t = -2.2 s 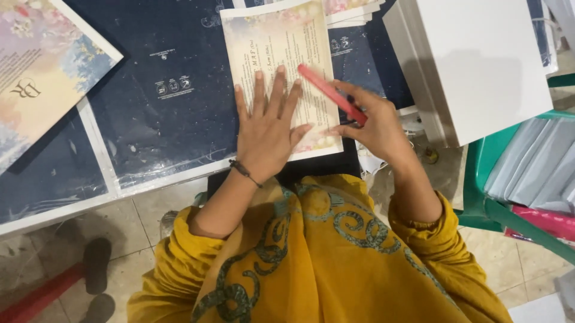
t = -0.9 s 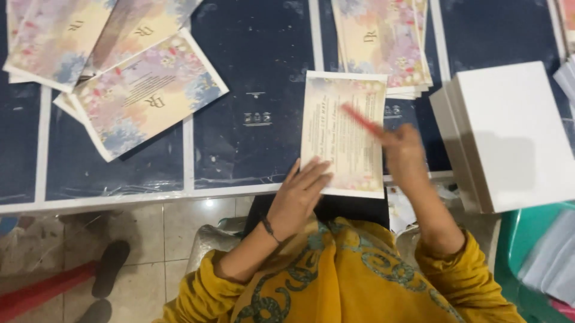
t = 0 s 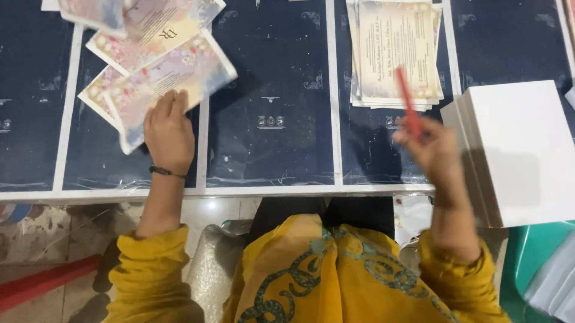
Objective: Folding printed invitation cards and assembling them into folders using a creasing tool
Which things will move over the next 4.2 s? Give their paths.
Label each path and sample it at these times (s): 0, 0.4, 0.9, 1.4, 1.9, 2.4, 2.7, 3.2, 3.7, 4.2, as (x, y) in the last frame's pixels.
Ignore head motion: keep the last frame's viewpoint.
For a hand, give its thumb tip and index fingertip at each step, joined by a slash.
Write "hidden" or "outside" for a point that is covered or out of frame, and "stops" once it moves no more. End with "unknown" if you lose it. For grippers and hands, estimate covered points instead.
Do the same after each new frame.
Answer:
red creasing stick: (409, 106) (386, 152) (390, 175) (381, 158) (395, 173) (381, 191) (377, 194) (378, 193) (376, 192) (376, 180)
floral invitation card: (171, 90) (306, 103) (333, 141) (331, 167) (345, 144) (340, 149) (339, 146) (334, 149) stops
left hand: (181, 116)/(187, 92) (270, 119)/(265, 101) (366, 207)/(360, 183) (375, 201)/(380, 199) (359, 205)/(351, 188) (350, 223)/(342, 205) (345, 216)/(336, 207) (340, 224)/(336, 208) (335, 226)/(336, 206) (345, 207)/(346, 205)
right hand: (398, 132)/(402, 122) (368, 171)/(370, 157) (375, 183)/(371, 182) (377, 167)/(383, 152) (370, 180)/(373, 178) (357, 195)/(359, 188) (352, 197)/(356, 191) (353, 194)/(357, 190) (354, 195)/(356, 190) (357, 197)/(365, 177)

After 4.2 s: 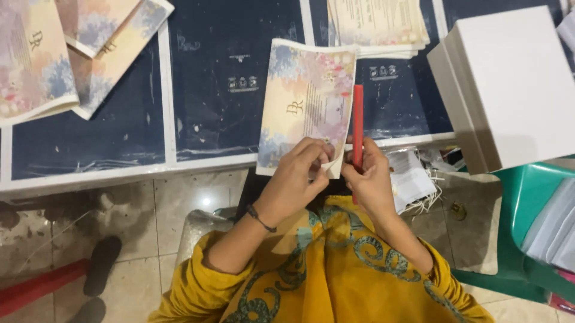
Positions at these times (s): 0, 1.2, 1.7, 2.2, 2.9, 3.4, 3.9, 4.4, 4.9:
red creasing stick: (358, 142) outside (502, 68) (393, 69) (356, 76) (346, 78) (331, 99) (331, 106) (241, 144)
floral invitation card: (307, 108) (263, 97) (263, 97) (233, 101) (246, 108) (247, 108) (285, 96) (285, 96) (293, 95)
white cardboard sheet: (521, 85) (515, 91) (464, 89) (311, 84) (309, 93) (306, 95) hidden hidden hidden
left hand: (325, 170)/(325, 168) (164, 178)/(155, 173) (241, 153)/(242, 142) (278, 154)/(273, 135) (275, 158)/(274, 142) (221, 197)/(218, 168) (311, 136)/(300, 107) (315, 143)/(304, 109) (332, 180)/(342, 153)
right hand: (339, 162)/(346, 140) (539, 92)/outside (495, 97)/(514, 104) (356, 94)/(368, 88) (347, 111)/(362, 102) (342, 112)/(354, 102) (328, 130)/(334, 102) (338, 130)/(339, 112) (245, 120)/(274, 125)

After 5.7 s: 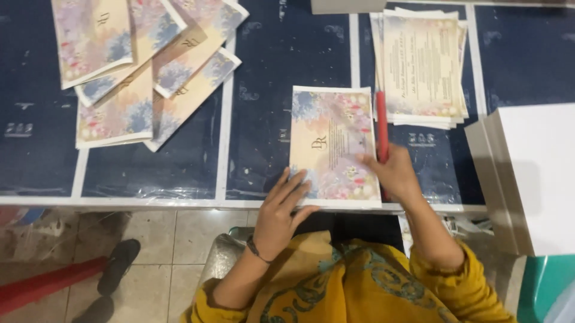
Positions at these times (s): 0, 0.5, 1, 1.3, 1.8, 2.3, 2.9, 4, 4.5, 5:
red creasing stick: (383, 142) (487, 58) (386, 136) (391, 167) (386, 177) (388, 154) outside outside outside outside
floral invitation card: (334, 146) (423, 115) stops
floral invitation card: (189, 97) (191, 91) (249, 87) (333, 139) (333, 141) (322, 154) (296, 155) (301, 154) stops
white cardboard sheet: (541, 178) (541, 178) (541, 178) (541, 178) (541, 178) (541, 178) (542, 174) (552, 178) (556, 177) (528, 161)
left hand: (318, 209)/(312, 184) (191, 109)/(187, 91) (209, 116)/(218, 98) (283, 147)/(279, 122) (367, 201)/(352, 199) (249, 184)/(248, 176) (215, 188)/(206, 185) (252, 182)/(249, 181) (263, 180)/(263, 178) (284, 184)/(282, 178)
right hand: (364, 152)/(373, 150) (458, 79)/(471, 76) (364, 163)/(364, 146) (369, 178)/(368, 177) (364, 187)/(363, 183) (378, 188)/(385, 172) (567, 173)/outside outside outside (547, 169)/(552, 167)

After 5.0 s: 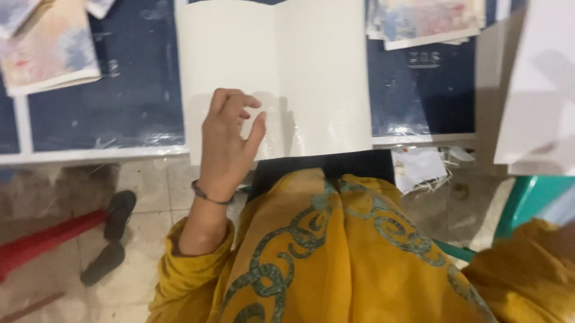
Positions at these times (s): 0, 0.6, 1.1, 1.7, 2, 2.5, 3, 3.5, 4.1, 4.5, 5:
red creasing stick: outside outside (555, 81) (405, 76) (397, 71) (367, 71) (365, 69) (347, 65) (331, 102) (302, 126) (256, 93)
floral invitation card: (275, 79) (275, 79) (275, 79) (241, 76) (244, 74) (257, 83) (259, 83) (285, 76) (297, 72) (305, 78) (303, 75)
white cardboard sheet: (544, 81) outside (487, 88) (326, 73) (324, 71) (325, 75) (322, 74) (323, 77) hidden hidden hidden
left hand: (256, 116)/(252, 109) (262, 115)/(260, 109) (308, 132)/(310, 111) (286, 134)/(285, 119) (283, 135)/(282, 120) (279, 137)/(279, 121) (250, 185)/(250, 161) (287, 116)/(290, 88) (325, 131)/(314, 95) (345, 185)/(349, 159) (301, 162)/(304, 144)
right hand: (563, 89)/(570, 86) outside (519, 98)/(546, 90) (373, 100)/(385, 99) (369, 99)/(385, 98) (360, 104)/(375, 96) (359, 103)/(376, 97) (345, 99)/(354, 96) (336, 134)/(341, 101) (324, 122)/(316, 103) (280, 82)/(288, 78)

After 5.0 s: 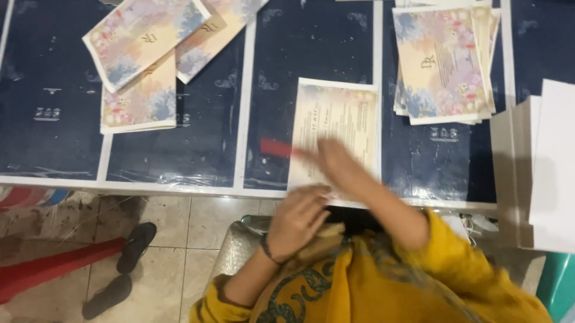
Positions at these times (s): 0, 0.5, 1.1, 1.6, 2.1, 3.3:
red creasing stick: (292, 151) (394, 132) (493, 88) (427, 144) (394, 169) (435, 148)
floral invitation card: (334, 139) (344, 141) (443, 66) stops
floral invitation card: (216, 31) (216, 31) (220, 13) (354, 94) (332, 142) (318, 147)
left hand: (330, 215)/(334, 199) (323, 202)/(315, 171) (209, 57)/(205, 35) (266, 106)/(278, 100) (374, 169)/(356, 171) (231, 186)/(229, 180)
right hand: (315, 143)/(321, 140) (377, 147)/(384, 144) (471, 113)/(477, 107) (434, 138)/(397, 139) (377, 177)/(372, 169) (438, 178)/(447, 166)

